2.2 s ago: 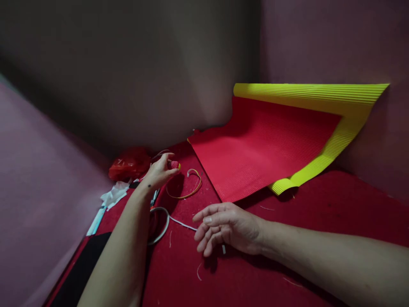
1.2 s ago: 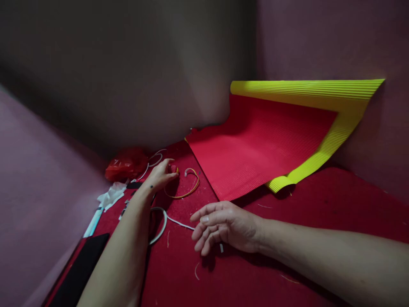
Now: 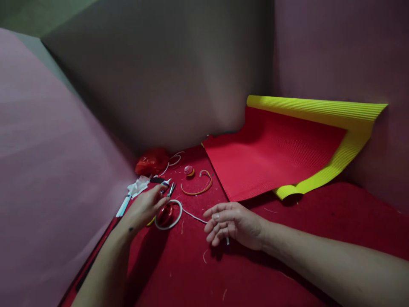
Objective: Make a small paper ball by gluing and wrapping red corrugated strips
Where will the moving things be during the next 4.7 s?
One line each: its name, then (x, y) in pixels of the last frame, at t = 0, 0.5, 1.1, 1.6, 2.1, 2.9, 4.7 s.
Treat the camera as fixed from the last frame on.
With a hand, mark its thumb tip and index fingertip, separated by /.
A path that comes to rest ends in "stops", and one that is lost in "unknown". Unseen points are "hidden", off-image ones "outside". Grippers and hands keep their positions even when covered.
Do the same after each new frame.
scissors with red and yellow handles: (165, 207) (165, 207) (165, 207) (165, 207) (163, 204) (150, 214) (167, 268)
red corrugated paper sheet: (272, 155) (272, 155) (272, 155) (267, 156) (273, 154) (275, 153) outside
white ring with a trailing strip: (169, 214) (175, 219) (190, 207) (185, 199) stops
left hand: (168, 198)/(168, 192) (166, 209)/(169, 203) (186, 200)/(185, 198) (178, 195)/(175, 190) (164, 212)/(161, 207) (155, 214)/(152, 218) (189, 284)/(185, 238)
right hand: (214, 222)/(206, 217) (235, 219)/(228, 218) (247, 191)/(252, 193) (246, 190)/(251, 188) (249, 189)/(252, 185) (266, 188)/(270, 186) unknown

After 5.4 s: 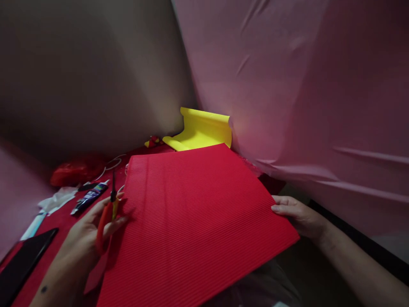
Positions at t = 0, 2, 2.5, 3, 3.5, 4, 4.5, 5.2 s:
scissors with red and yellow handles: (111, 210) hidden hidden hidden outside outside outside (228, 305)
red corrugated paper sheet: (192, 213) (198, 201) (192, 201) (186, 201) stops
right hand: (269, 210)/(255, 202) (255, 221)/(236, 219) unknown

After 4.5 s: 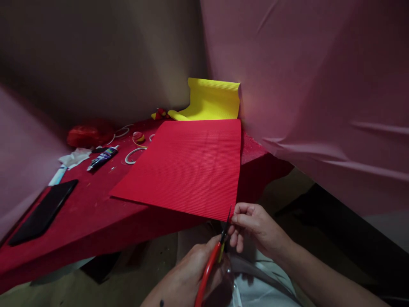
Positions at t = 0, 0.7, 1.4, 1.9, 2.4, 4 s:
red corrugated paper sheet: (189, 166) (189, 166) (188, 165) (188, 165) (186, 168) (180, 171)
left hand: (230, 266)/(237, 257) (225, 265)/(229, 263) (232, 255)/(230, 270) (230, 260)/(229, 270) (221, 224)/(228, 248) (246, 231)/(246, 227)
right hand: (230, 219)/(232, 223) (229, 217)/(230, 224) (224, 218)/(230, 225) (227, 207)/(233, 214) (226, 211)/(231, 218) (230, 203)/(229, 209)

